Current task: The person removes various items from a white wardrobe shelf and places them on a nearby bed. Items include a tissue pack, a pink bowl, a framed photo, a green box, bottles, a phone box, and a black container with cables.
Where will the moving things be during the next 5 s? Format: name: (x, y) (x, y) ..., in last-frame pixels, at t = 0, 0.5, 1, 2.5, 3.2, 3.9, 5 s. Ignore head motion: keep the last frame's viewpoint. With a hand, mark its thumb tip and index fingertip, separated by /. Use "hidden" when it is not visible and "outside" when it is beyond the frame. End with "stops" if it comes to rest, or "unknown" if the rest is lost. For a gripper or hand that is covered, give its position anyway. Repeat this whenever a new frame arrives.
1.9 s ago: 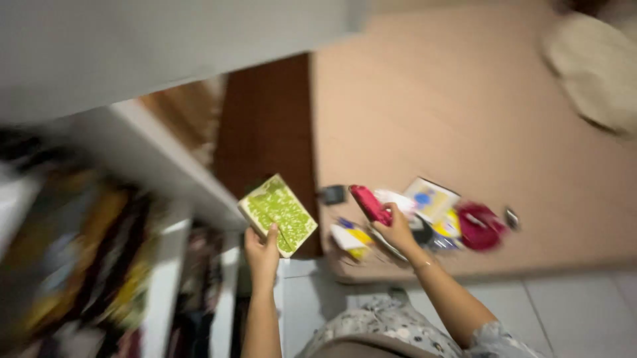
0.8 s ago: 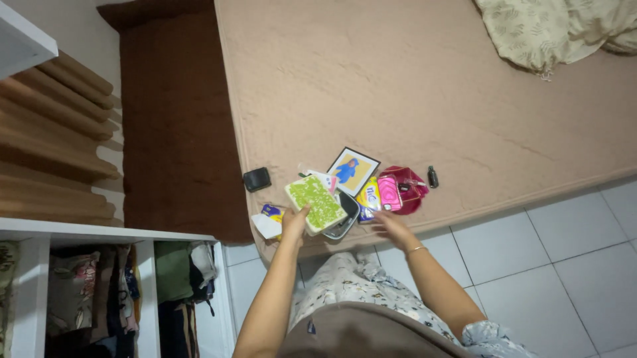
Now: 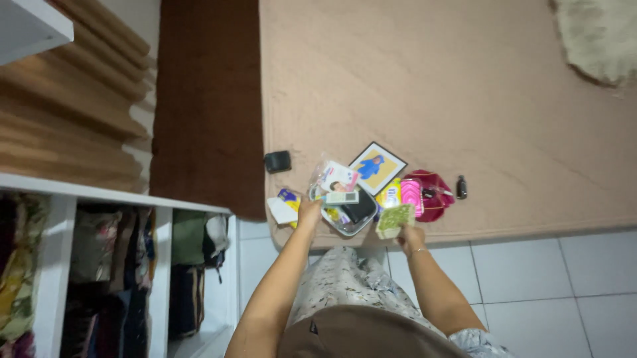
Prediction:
green patterned box: (395, 221) (399, 185) (396, 188) hidden hidden hidden hidden
left hand: (324, 197)/(314, 191) (305, 208)/(291, 202) (282, 213)/(285, 207) outside outside outside outside
right hand: (399, 220)/(400, 221) (419, 195)/(434, 193) (388, 199)/(393, 192) outside outside outside outside

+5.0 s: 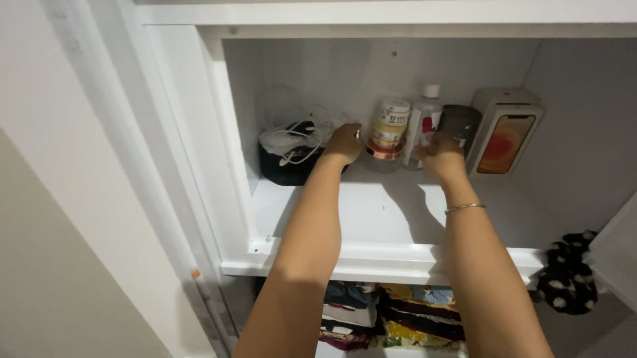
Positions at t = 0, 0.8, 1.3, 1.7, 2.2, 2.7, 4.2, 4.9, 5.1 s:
small clear bottle with red cap: (426, 137) (414, 138) (415, 138) (417, 137) (427, 133) (486, 213) outside hidden hidden
small clear bottle with white cap: hidden hidden hidden hidden (377, 149) (457, 202) outside outside outside
left hand: (355, 136)/(359, 123) (360, 138)/(361, 132) (361, 139)/(359, 135) (364, 141)/(362, 135) (365, 125)/(360, 128) (450, 173)/(448, 176) outside outside outside
right hand: (415, 149)/(426, 139) (410, 149)/(422, 137) (411, 148)/(421, 136) (410, 148)/(422, 136) (421, 142)/(407, 142) (494, 220)/(465, 216) outside outside outside

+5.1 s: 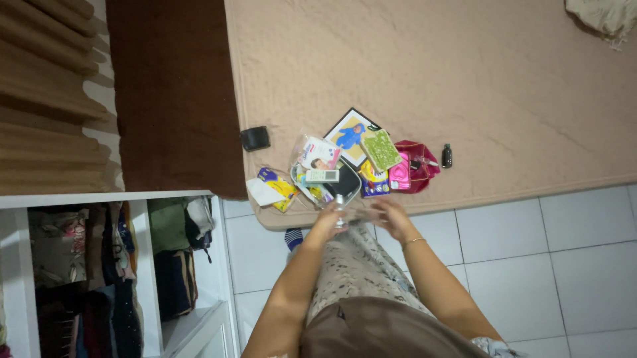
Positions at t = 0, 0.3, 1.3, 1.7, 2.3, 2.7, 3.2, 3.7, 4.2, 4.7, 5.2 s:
small clear bottle with white cap: (339, 214) (362, 207) (379, 203) (354, 124) stops
left hand: (344, 208)/(337, 197) (376, 214)/(368, 193) (309, 231)/(305, 226) (305, 222)/(306, 217) (202, 269)/(201, 257) outside unknown
right hand: (379, 200)/(374, 197) (369, 199)/(367, 201) (378, 198)/(377, 198) (381, 200)/(379, 201) (296, 205)/(283, 195) (105, 286)/(84, 280) outside outside outside outside outside

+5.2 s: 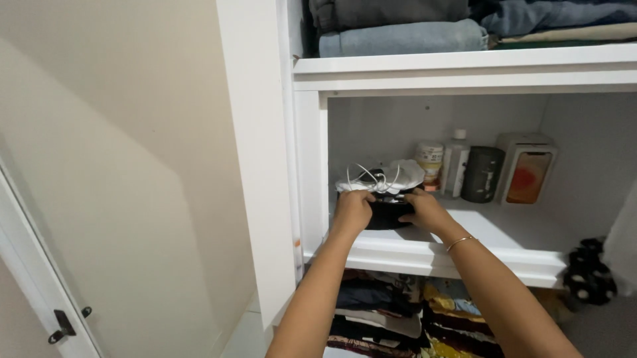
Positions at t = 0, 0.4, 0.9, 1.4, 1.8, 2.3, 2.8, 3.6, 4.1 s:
black container with white cables: (382, 199) (407, 202) (461, 243) outside hidden hidden hidden hidden hidden
left hand: (362, 199)/(372, 198) (371, 197)/(357, 184) (402, 214)/(402, 198) outside outside unknown
right hand: (401, 221)/(403, 202) (426, 229)/(436, 211) (498, 299)/(515, 280) outside unknown

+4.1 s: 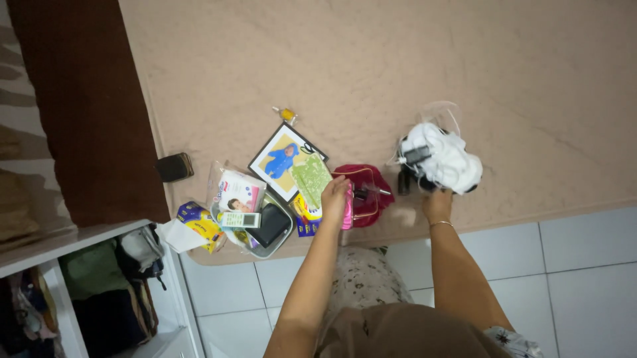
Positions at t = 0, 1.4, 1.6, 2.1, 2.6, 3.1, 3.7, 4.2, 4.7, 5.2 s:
black container with white cables: (440, 161) (427, 276) hidden hidden hidden hidden hidden hidden hidden hidden
left hand: (345, 185)/(346, 175) (178, 350)/(163, 340) outside outside outside unknown
right hand: (428, 191)/(431, 180) (247, 298)/(231, 281) (176, 329)/(154, 311) outside outside unknown

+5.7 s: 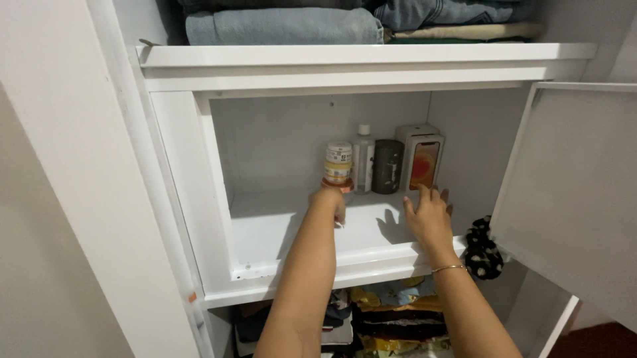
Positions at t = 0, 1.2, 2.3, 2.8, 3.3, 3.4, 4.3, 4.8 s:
stacked yellow and copper-lidded jars: (337, 178) (337, 178) (340, 176) (345, 186) (348, 188) (349, 189) (370, 190) (422, 221)
small white jar: (338, 152) (338, 152) (343, 151) (347, 157) (356, 158) (356, 159) (383, 158) (479, 249)
left hand: (340, 215)/(336, 206) (345, 201)/(344, 199) (345, 187)/(339, 189) (354, 191)/(336, 190) (360, 200)/(323, 170) (360, 203)/(323, 169) (376, 214)/(357, 172) (430, 266)/(403, 201)
right hand: (404, 199)/(420, 187) (407, 199)/(420, 186) (408, 198)/(421, 189) (406, 198)/(420, 187) (408, 197)/(420, 191) (410, 197)/(421, 191) (415, 199)/(428, 187) (449, 235)/(455, 211)

